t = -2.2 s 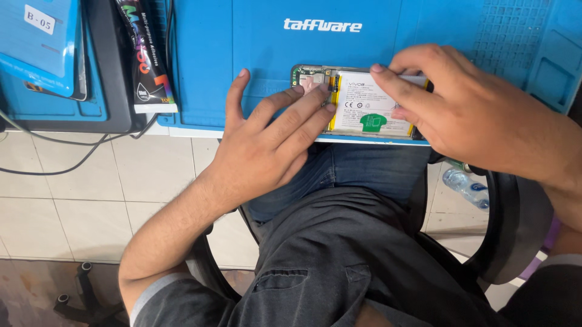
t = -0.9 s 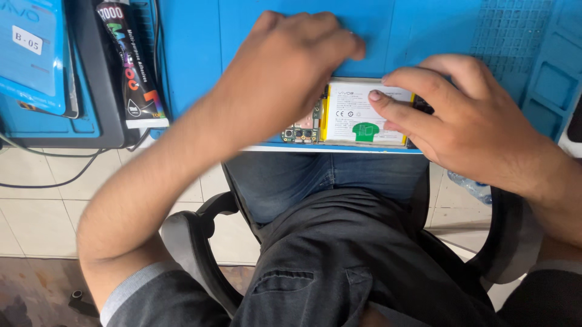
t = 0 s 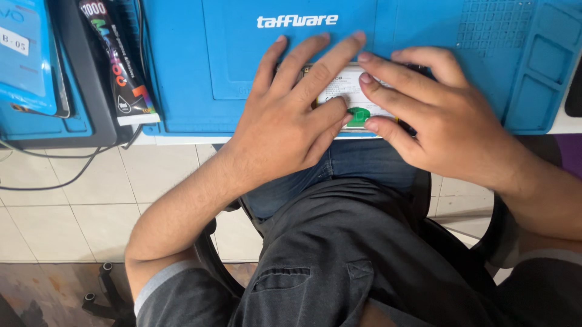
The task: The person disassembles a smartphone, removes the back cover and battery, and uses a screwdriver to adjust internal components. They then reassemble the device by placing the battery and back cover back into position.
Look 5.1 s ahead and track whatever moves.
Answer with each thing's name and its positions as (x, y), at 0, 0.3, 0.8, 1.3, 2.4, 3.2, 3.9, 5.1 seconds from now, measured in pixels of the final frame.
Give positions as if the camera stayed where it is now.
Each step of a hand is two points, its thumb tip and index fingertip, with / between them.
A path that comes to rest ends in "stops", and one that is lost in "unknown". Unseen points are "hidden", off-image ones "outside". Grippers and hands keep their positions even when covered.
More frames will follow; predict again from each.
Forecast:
opened smartphone with white battery: (364, 98) (343, 98) (348, 100) (350, 90) (351, 96) (360, 93) (357, 94) (350, 50)
left hand: (347, 120)/(338, 109) (340, 118)/(334, 112) (341, 123)/(334, 113) (288, 136)/(280, 92) (306, 140)/(306, 107) (305, 141)/(307, 111) (207, 80)/(201, 65) (260, 96)/(248, 67)
right hand: (367, 127)/(363, 86) (365, 127)/(364, 87) (375, 128)/(391, 64) (347, 132)/(338, 75) (341, 105)/(322, 70) unknown

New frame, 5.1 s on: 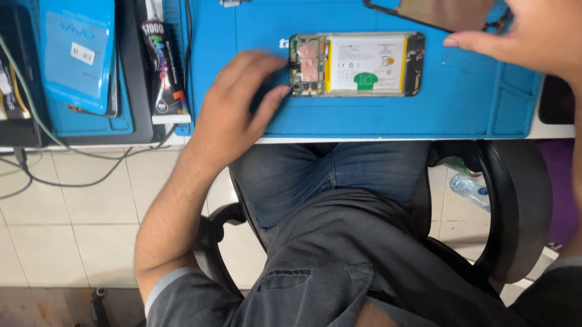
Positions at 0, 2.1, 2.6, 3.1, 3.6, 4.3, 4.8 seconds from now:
phone back frame with silver plate: (436, 7) hidden outside (391, 9) (357, 49) (392, 30) outside
black motherboard cover with foil flap: (235, 2) hidden (263, 19) (262, 24) outside (256, 17) hidden

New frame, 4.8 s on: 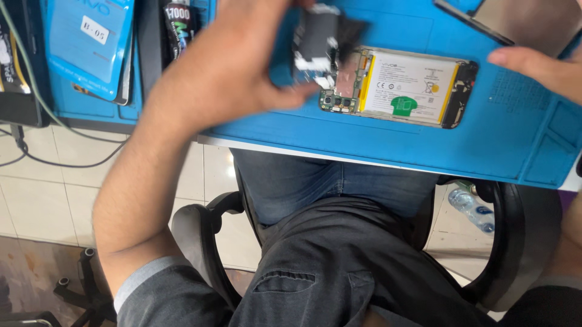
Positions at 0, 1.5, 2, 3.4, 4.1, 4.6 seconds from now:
opened smartphone with white battery: (398, 86) (400, 84) (396, 82) (401, 87) (399, 78) (403, 75)
phone back frame with silver plate: (517, 16) (516, 16) (516, 16) (411, 81) (400, 75) (404, 70)
right hand: (483, 61)/(487, 52) (352, 121)/(336, 89) (368, 125)/(355, 97) (368, 114)/(355, 54) (390, 121)/(381, 74) (392, 120)/(383, 73)

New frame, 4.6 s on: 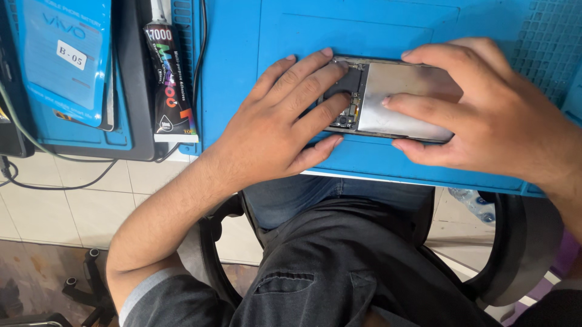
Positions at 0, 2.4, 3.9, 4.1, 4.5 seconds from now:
opened smartphone with white battery: (393, 100) (388, 121) (424, 170) (392, 173) (379, 167)
phone back frame with silver plate: (393, 100) (389, 128) (431, 192) (404, 191) (404, 193)
black motherboard cover with foil flap: (344, 91) (332, 101) hidden hidden hidden
left hand: (340, 139)/(345, 100) (321, 129)/(329, 58) (345, 174)/(398, 147) (366, 176)/(390, 152) (365, 182)/(382, 160)
right hand: (384, 141)/(373, 95) (396, 152)/(418, 66) (419, 179)/outside (437, 166)/(462, 157) (432, 158)/(447, 163)

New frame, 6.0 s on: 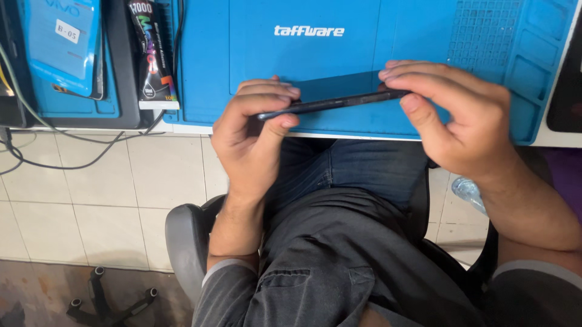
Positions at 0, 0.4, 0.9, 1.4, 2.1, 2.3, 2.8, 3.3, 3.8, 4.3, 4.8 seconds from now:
opened smartphone with white battery: (332, 94) (331, 105) (340, 103) (353, 124) (345, 126) (354, 85) (328, 98) (335, 104) (337, 106) (339, 127) (359, 147)
phone back frame with silver plate: (332, 104) (333, 120) (343, 118) (356, 150) (357, 153) (354, 86) (328, 109) (336, 117) (333, 127) (343, 160) (358, 153)
left hand: (300, 114)/(284, 106) (319, 128)/(300, 121) (291, 133)/(289, 114) (313, 169)/(310, 138) (345, 170)/(314, 132) (279, 117)/(227, 70) (310, 120)/(290, 109) (293, 146)/(305, 117) (297, 152)/(306, 120) (331, 174)/(326, 137) (364, 159)/(351, 131)
right hand: (393, 92)/(390, 78) (359, 102)/(354, 97) (366, 106)/(365, 96) (385, 113)/(384, 116) (383, 146)/(388, 124) (455, 79)/(437, 55) (391, 87)/(379, 84) (363, 110)/(359, 99) (348, 116)/(348, 115) (378, 154)/(377, 138) (389, 144)/(386, 127)

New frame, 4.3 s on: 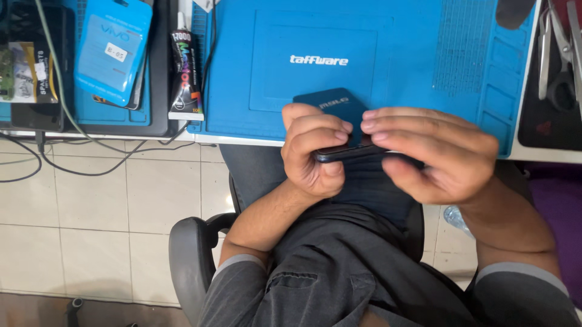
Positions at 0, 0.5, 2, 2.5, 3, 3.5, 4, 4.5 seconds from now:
opened smartphone with white battery: (350, 125) (366, 140) (354, 118) (367, 117) (348, 103) (353, 109) (353, 109) (357, 128)
phone back frame with silver plate: (353, 152) (365, 145) (354, 127) (351, 147) (348, 104) (354, 111) (355, 111) (357, 132)
left hand: (344, 161)/(339, 134) (370, 149)/(359, 129) (312, 143)/(314, 127) (340, 156)/(338, 142) (321, 116)/(315, 94) (339, 109)/(327, 104) (339, 112)/(326, 105) (354, 138)/(339, 127)
right hand: (381, 149)/(380, 133) (390, 139)/(387, 125) (381, 123)/(379, 111) (350, 148)/(352, 134) (375, 101)/(383, 82) (383, 93)/(385, 82) (382, 93)/(384, 82) (389, 119)/(377, 110)

